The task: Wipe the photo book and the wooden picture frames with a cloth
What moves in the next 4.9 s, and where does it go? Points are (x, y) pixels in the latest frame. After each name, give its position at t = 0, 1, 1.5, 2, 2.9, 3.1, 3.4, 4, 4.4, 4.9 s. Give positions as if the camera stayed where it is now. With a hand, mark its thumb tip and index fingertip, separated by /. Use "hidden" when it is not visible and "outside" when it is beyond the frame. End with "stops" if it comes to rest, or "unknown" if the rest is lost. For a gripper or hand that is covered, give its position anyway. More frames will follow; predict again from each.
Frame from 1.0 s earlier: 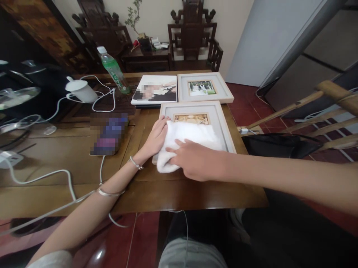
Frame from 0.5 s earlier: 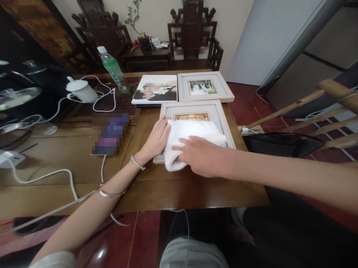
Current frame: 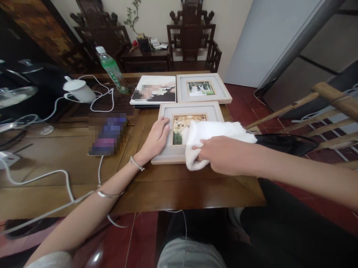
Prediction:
white folded cloth: (217, 140) (228, 139) (230, 129) (231, 120) (234, 133) (227, 114) (222, 104) (190, 110) (196, 102) (227, 103)
right hand: (213, 156)/(206, 166) (224, 155)/(219, 168) unknown

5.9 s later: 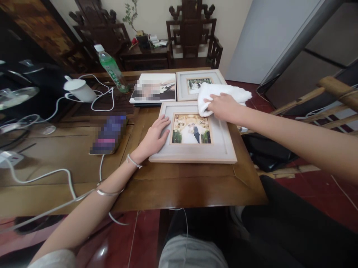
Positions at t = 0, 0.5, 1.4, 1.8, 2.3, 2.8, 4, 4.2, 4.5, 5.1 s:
white folded cloth: (222, 98) (218, 106) (210, 124) (207, 144) (212, 112) (209, 145) (201, 118) (200, 101) (198, 131) (194, 119)

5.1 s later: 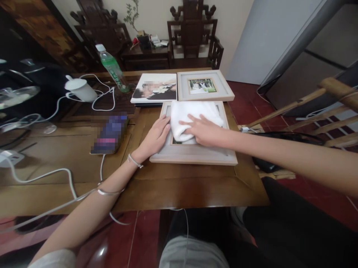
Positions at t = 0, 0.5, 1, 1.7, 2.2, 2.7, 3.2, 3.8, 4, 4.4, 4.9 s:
white folded cloth: (195, 120) (194, 144) (186, 113) (181, 100) (227, 100) (237, 129) (232, 114) (217, 107) (211, 96) (216, 141) (217, 111)
left hand: (171, 125)/(173, 118) (169, 123)/(172, 117) (169, 126)/(168, 111) (172, 129)/(177, 126) (165, 133)/(176, 125) (166, 132)/(175, 124) (165, 133)/(174, 123) (169, 131)/(174, 122) stops
right hand: (200, 133)/(181, 135) (200, 156)/(179, 159) (184, 132)/(173, 133) (180, 117)/(169, 116) (224, 115)/(212, 116) (237, 147)/(219, 146) (229, 132)/(215, 130) (226, 129)/(201, 121) (215, 118)/(197, 115) (223, 163)/(200, 161) (223, 131)/(198, 125)

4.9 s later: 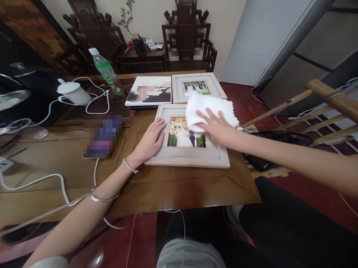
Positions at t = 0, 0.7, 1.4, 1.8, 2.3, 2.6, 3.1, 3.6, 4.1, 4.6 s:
white folded cloth: (210, 112) (198, 154) (197, 139) (194, 126) (193, 133) (187, 143) (191, 109) (181, 129) (183, 132) (194, 148)
left hand: (164, 133)/(168, 124) (164, 132)/(168, 124) (165, 133)/(169, 124) (164, 132)/(169, 123) (164, 131)/(169, 123) (164, 129)/(170, 123) (164, 131)/(168, 123) (160, 124)/(162, 113) (161, 126)/(162, 115) (161, 132)/(167, 122)
right hand: (216, 132)/(193, 126) (205, 177)/(179, 171) (199, 158)/(177, 158) (199, 144)/(177, 142) (196, 150)/(174, 150) (191, 161)/(171, 163) (191, 127)/(177, 128) (180, 146)/(168, 149) (182, 151)/(169, 152) (197, 166)/(182, 171)

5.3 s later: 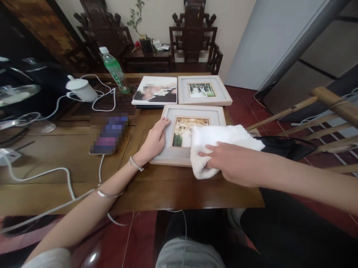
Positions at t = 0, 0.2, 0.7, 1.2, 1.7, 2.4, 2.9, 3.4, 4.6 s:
white folded cloth: (199, 147) (200, 147) (251, 147) (220, 99) (202, 103) (231, 152) (210, 108) (209, 153) (188, 129)
left hand: (165, 131)/(172, 122) (165, 132)/(172, 122) (165, 135)/(174, 124) (165, 136)/(175, 126) (165, 137)/(176, 127) (164, 137)/(174, 127) (163, 137)/(174, 127) (168, 133)/(173, 123) (164, 125)/(169, 116)

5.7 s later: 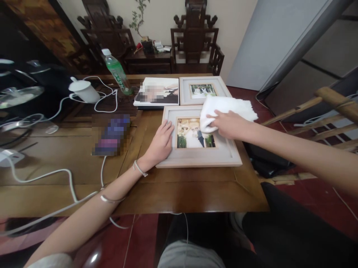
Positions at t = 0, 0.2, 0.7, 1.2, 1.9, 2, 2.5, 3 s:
white folded cloth: (195, 109) (196, 106) (209, 102) (256, 145) (192, 125) (203, 109) (218, 144) (191, 120)
left hand: (171, 135)/(177, 126) (171, 135)/(177, 126) (170, 135)/(176, 126) (169, 135)/(176, 126) (171, 129)/(172, 119) (172, 135)/(176, 124) (171, 134)/(176, 126) (165, 126)/(167, 120)

